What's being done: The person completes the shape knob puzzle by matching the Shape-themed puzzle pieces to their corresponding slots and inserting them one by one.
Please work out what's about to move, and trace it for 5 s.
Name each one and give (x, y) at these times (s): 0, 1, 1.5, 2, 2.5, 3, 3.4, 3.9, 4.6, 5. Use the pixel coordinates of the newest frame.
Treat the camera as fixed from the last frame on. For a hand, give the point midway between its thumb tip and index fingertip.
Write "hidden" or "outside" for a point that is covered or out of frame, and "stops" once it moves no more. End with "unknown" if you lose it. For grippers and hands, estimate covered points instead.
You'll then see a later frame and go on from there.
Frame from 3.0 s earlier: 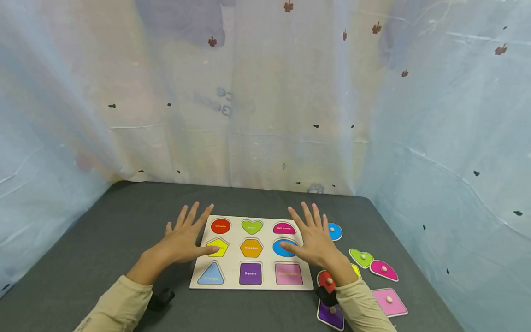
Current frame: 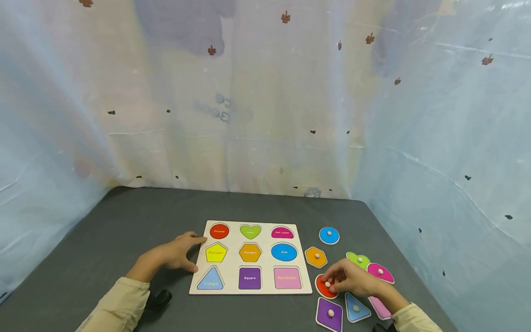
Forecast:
red circle puzzle piece: (327, 286) (322, 275) (305, 258) (284, 244) (269, 235) (250, 227) (242, 223) (230, 227) (222, 228) (221, 228)
right hand: (324, 289) (320, 276) (302, 259) (281, 246) (265, 237) (246, 228) (238, 224) (228, 227) (218, 228) (216, 229)

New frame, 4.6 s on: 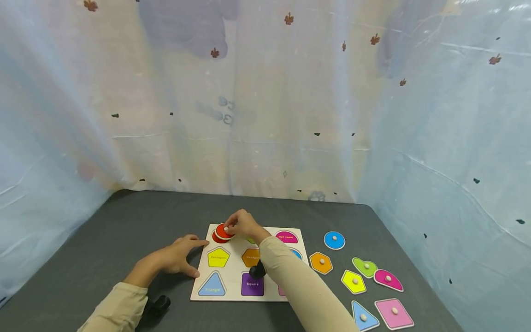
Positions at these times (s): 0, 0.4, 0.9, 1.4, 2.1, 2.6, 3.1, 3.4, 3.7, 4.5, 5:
right hand: (221, 232) (219, 232) (218, 234) (218, 235) (223, 230) (243, 228) (258, 228) (270, 229) (287, 229) (330, 239) (352, 253)

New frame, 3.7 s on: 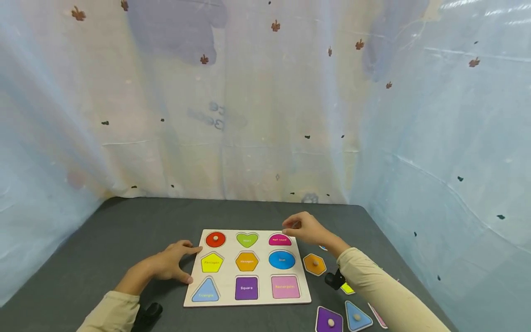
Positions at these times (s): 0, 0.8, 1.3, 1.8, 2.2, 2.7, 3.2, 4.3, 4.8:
green heart puzzle piece: (358, 266) (358, 266) (358, 266) (358, 266) (358, 266) (358, 267) (357, 267) (357, 259) (353, 255)
right hand: (279, 231) (323, 240) (345, 253) (356, 257) (360, 263) (357, 266) (357, 268) (356, 261) (353, 255)

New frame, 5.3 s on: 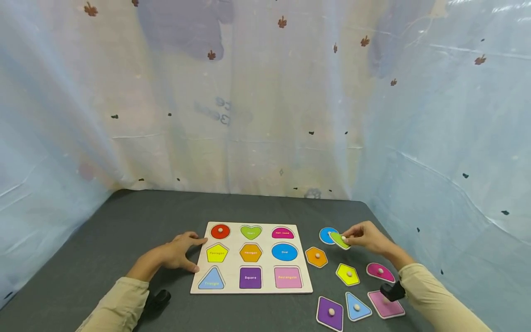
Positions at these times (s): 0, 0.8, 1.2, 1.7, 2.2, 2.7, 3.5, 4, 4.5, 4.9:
green heart puzzle piece: (341, 241) (316, 235) (303, 234) (290, 232) (283, 228) (276, 227) (263, 226) (256, 228) (253, 229) (252, 230)
right hand: (341, 241) (315, 235) (301, 234) (288, 231) (281, 227) (274, 226) (262, 225) (255, 227) (252, 229) (251, 230)

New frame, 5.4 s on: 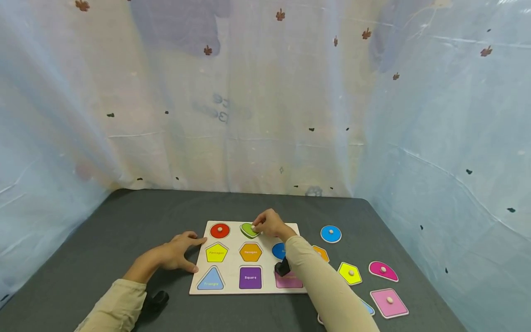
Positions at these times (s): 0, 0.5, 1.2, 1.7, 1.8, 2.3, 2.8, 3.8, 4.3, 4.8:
right hand: (250, 230) (249, 232) (248, 232) (250, 227) (252, 226) (262, 224) (270, 227) (295, 232) (310, 237) (327, 237)

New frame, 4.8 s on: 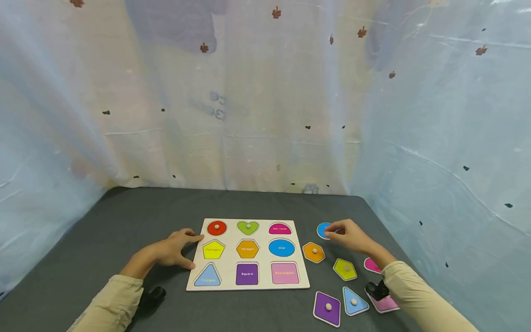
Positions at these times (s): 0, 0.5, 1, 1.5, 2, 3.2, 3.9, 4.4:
magenta semicircle puzzle piece: (374, 266) (374, 266) (374, 266) (374, 266) (374, 266) (376, 263) (354, 239) (336, 230)
right hand: (323, 234) (338, 242) (351, 248) (362, 253) (373, 264) (375, 265) (354, 241) (336, 232)

